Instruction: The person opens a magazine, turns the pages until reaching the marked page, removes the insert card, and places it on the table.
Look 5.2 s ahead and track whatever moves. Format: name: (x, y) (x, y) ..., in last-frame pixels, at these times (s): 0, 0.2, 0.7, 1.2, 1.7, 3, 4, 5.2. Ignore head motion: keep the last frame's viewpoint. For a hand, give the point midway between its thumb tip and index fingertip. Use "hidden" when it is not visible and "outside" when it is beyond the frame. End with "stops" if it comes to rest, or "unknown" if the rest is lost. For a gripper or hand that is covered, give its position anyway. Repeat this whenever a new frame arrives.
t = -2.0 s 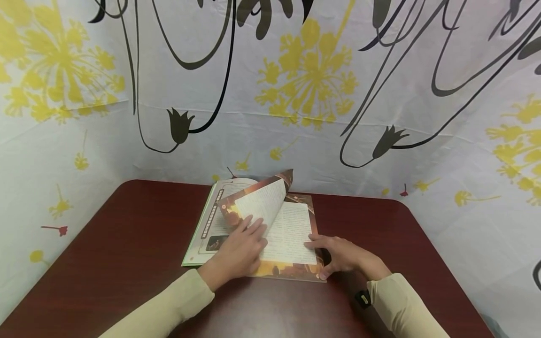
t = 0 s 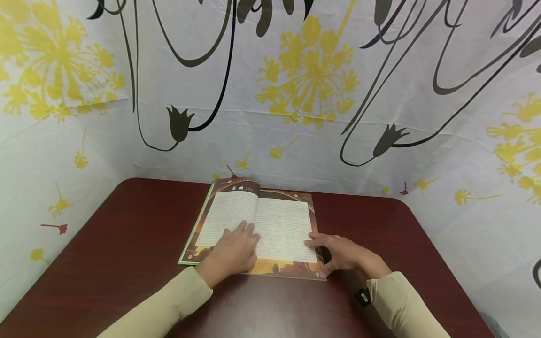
left hand: (255, 248) (255, 247) (260, 245) (279, 246) (284, 256) (283, 238) (268, 237) (265, 233)

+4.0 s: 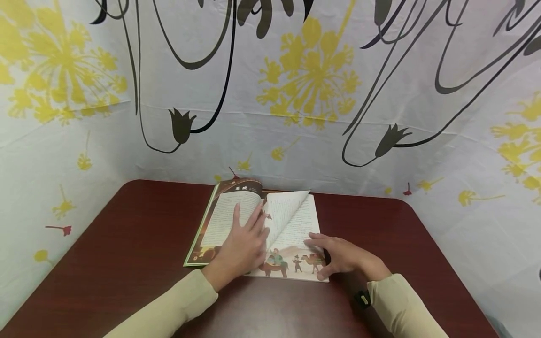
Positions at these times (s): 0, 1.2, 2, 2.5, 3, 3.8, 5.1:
left hand: (269, 238) (266, 234) (264, 241) (262, 241) (263, 238) (283, 245) (284, 251)

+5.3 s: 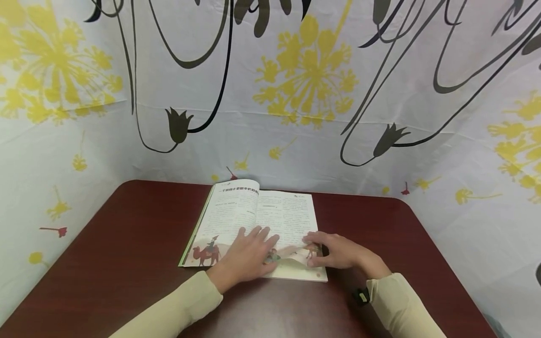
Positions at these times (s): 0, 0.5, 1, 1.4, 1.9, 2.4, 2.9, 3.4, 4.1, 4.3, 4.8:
left hand: (281, 249) (279, 240) (278, 230) (276, 231) (275, 231) (275, 231) (267, 245) (262, 243) (258, 239) stops
right hand: (312, 251) (324, 233) (318, 248) (314, 258) stops

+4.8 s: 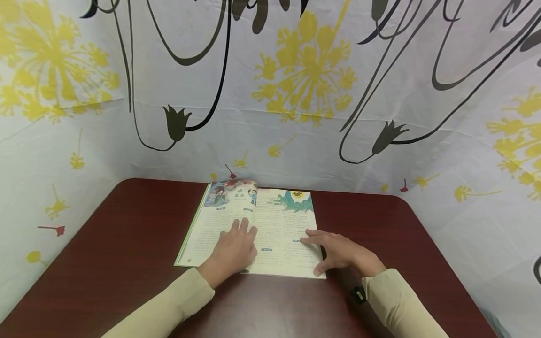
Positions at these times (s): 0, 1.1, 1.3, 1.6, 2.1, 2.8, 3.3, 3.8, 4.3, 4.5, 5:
left hand: (257, 237) (279, 240) (283, 242) (285, 251) (284, 252) (282, 247) (282, 245) (281, 238) (281, 232) (280, 232) (273, 230)

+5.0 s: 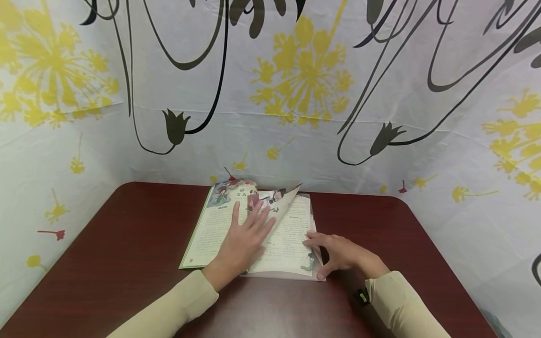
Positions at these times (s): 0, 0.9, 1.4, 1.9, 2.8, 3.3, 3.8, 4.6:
left hand: (273, 231) (266, 243) (263, 242) (260, 239) (257, 239) (255, 237) (258, 236) (284, 260)

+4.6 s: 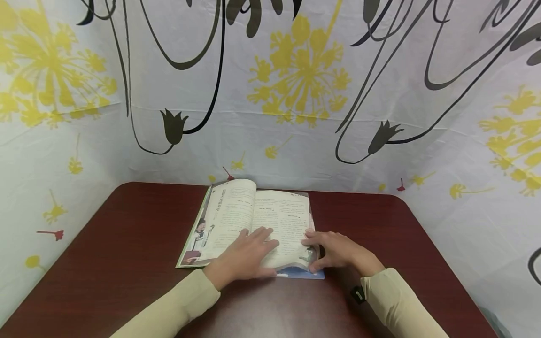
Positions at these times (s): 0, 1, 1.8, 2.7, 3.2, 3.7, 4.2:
left hand: (282, 258) (278, 251) (274, 234) (275, 239) (276, 241) (271, 239) (262, 241)
right hand: (311, 257) (310, 249) (319, 240) (313, 258) stops

